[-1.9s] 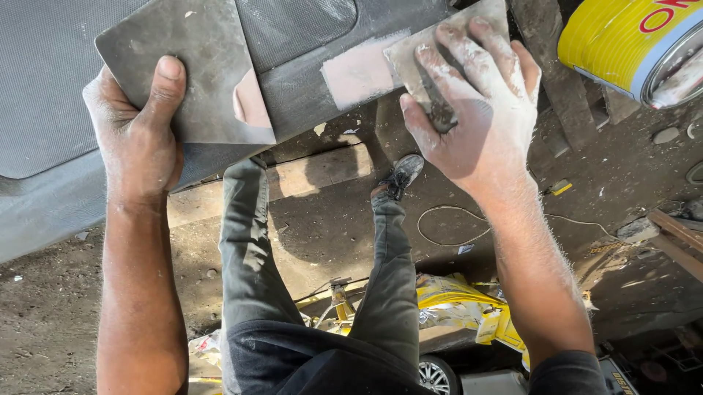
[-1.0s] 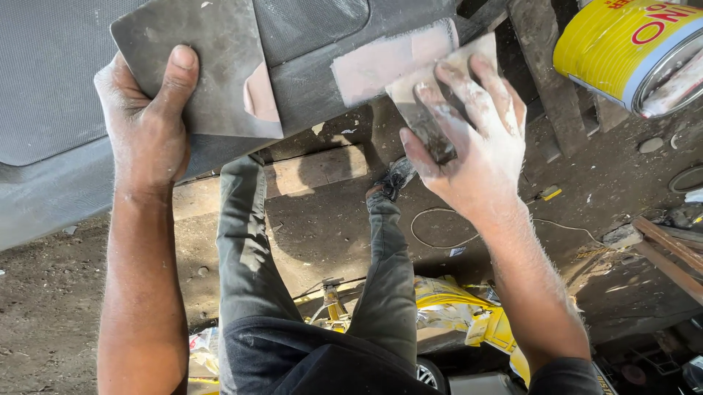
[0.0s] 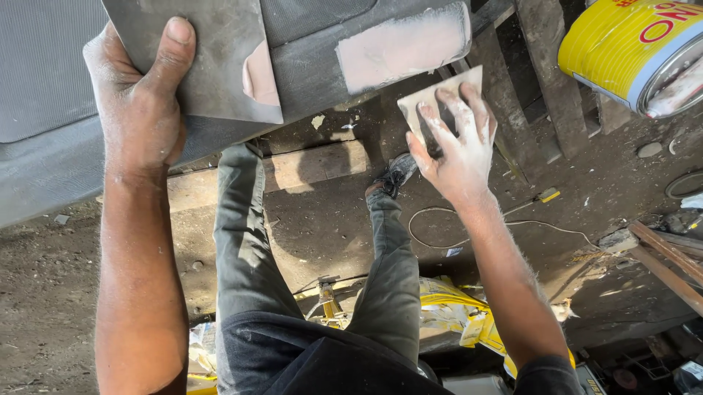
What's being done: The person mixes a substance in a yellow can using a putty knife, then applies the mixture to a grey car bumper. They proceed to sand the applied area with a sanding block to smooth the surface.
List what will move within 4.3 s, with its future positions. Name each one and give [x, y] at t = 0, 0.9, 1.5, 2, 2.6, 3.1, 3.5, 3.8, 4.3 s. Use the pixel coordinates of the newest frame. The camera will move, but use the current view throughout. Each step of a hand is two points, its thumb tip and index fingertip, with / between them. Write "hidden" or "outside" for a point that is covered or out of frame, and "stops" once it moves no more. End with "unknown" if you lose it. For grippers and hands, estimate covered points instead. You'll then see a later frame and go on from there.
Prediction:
large grey metal spreader plate: [201, 49] [258, 96] [229, 132] [346, 189] [386, 179] [349, 167] [274, 101] [217, 64] [213, 75]
small metal putty spreader: [442, 106] [413, 130] [420, 83] [400, 250] [397, 227] [420, 205] [409, 146] [420, 98] [413, 114]
left hand: [188, 30]/[193, 19] [236, 117]/[249, 101] [200, 130]/[213, 123] [327, 181]/[332, 180] [379, 196]/[375, 181] [344, 161]/[345, 158] [267, 106]/[268, 96] [189, 51]/[194, 37] [186, 68]/[199, 48]
right hand: [412, 135]/[423, 109] [380, 176]/[389, 137] [382, 122]/[397, 88] [384, 276]/[393, 244] [378, 261]/[383, 236] [409, 242]/[401, 223] [382, 187]/[384, 167] [381, 130]/[389, 105] [376, 142]/[389, 115]

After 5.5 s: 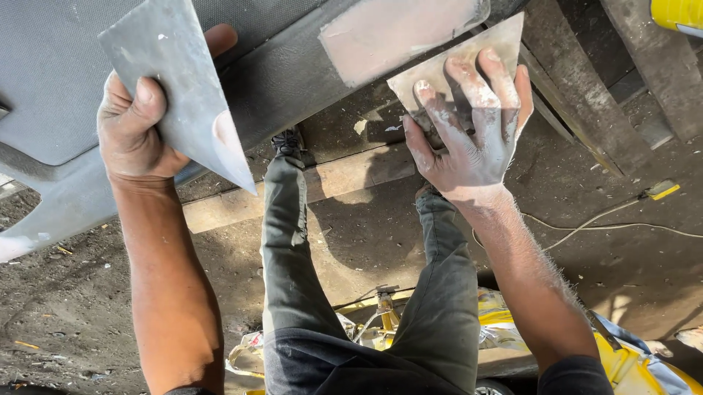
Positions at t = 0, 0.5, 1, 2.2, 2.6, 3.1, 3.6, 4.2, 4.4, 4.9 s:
large grey metal spreader plate: [176, 86] [172, 85] [160, 81] [586, 273] [636, 237] outside outside outside outside outside
small metal putty spreader: [459, 77] [453, 70] [470, 62] [619, 251] outside [431, 130] [470, 97] [468, 81] [452, 81] [440, 103]
left hand: [149, 93]/[183, 51] [148, 93]/[179, 55] [134, 87]/[163, 52] [593, 274]/[568, 252] [662, 230]/[608, 203] outside outside outside outside outside
right hand: [413, 124]/[422, 91] [413, 110]/[418, 80] [424, 105]/[434, 78] [595, 298]/[603, 280] [678, 319]/[694, 299] [470, 128]/[426, 116] [496, 80]/[477, 54] [490, 56]/[468, 36] [462, 51]/[456, 49] [439, 109]/[438, 80]

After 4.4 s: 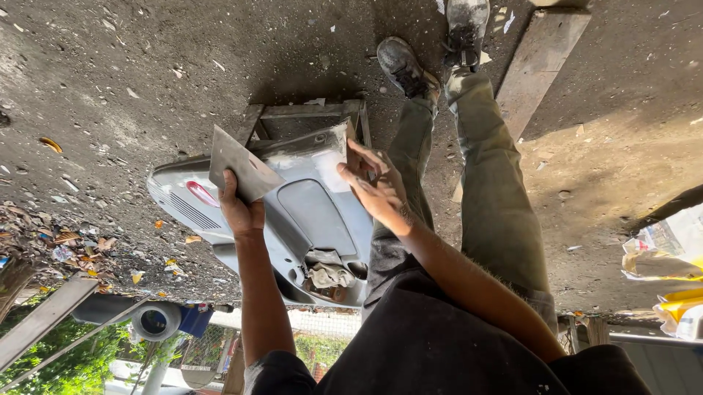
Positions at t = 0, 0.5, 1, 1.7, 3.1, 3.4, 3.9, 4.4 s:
small metal putty spreader: [362, 162] [377, 162] [364, 178] [366, 148] [379, 151] [374, 147] [360, 153] [377, 151]
right hand: [343, 168]/[354, 142] [373, 174]/[368, 151] [349, 191]/[361, 168] [366, 150]/[359, 140] [381, 146]/[375, 135] [375, 133]/[368, 133] [348, 158]/[353, 146] [379, 143]/[374, 135]

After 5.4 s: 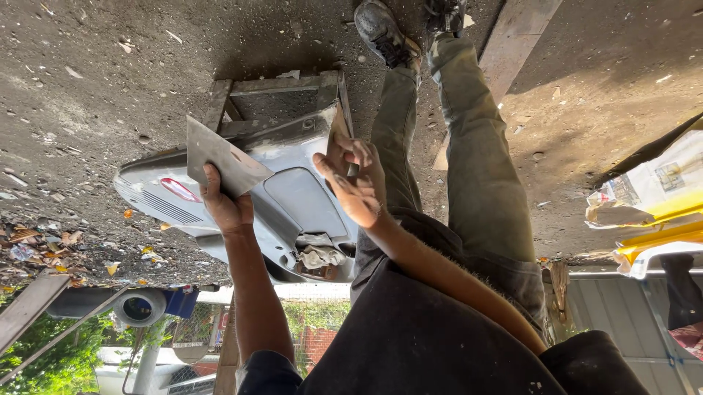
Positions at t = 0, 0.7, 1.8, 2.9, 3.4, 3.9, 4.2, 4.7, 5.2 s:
large grey metal spreader plate: [222, 160] [317, 204] [218, 159] [304, 227] [359, 219] [402, 183] [396, 177] [336, 204] [199, 189]
small metal putty spreader: [342, 150] [367, 225] [331, 182] [345, 129] [390, 245] [501, 206] [481, 192] [409, 199] [308, 104]
left hand: [205, 168]/[209, 154] [298, 213]/[300, 203] [200, 165]/[204, 158] [285, 234]/[292, 219] [340, 223]/[350, 212] [402, 196]/[409, 188] [379, 193]/[387, 173] [325, 222]/[338, 203] [187, 202]/[193, 190]
right hand: [317, 163]/[337, 146] [373, 265]/[363, 229] [315, 194]/[338, 168] [331, 148]/[343, 122] [406, 276]/[382, 240] [511, 232]/[461, 201] [532, 250]/[472, 212] [451, 230]/[397, 216] [298, 122]/[316, 106]

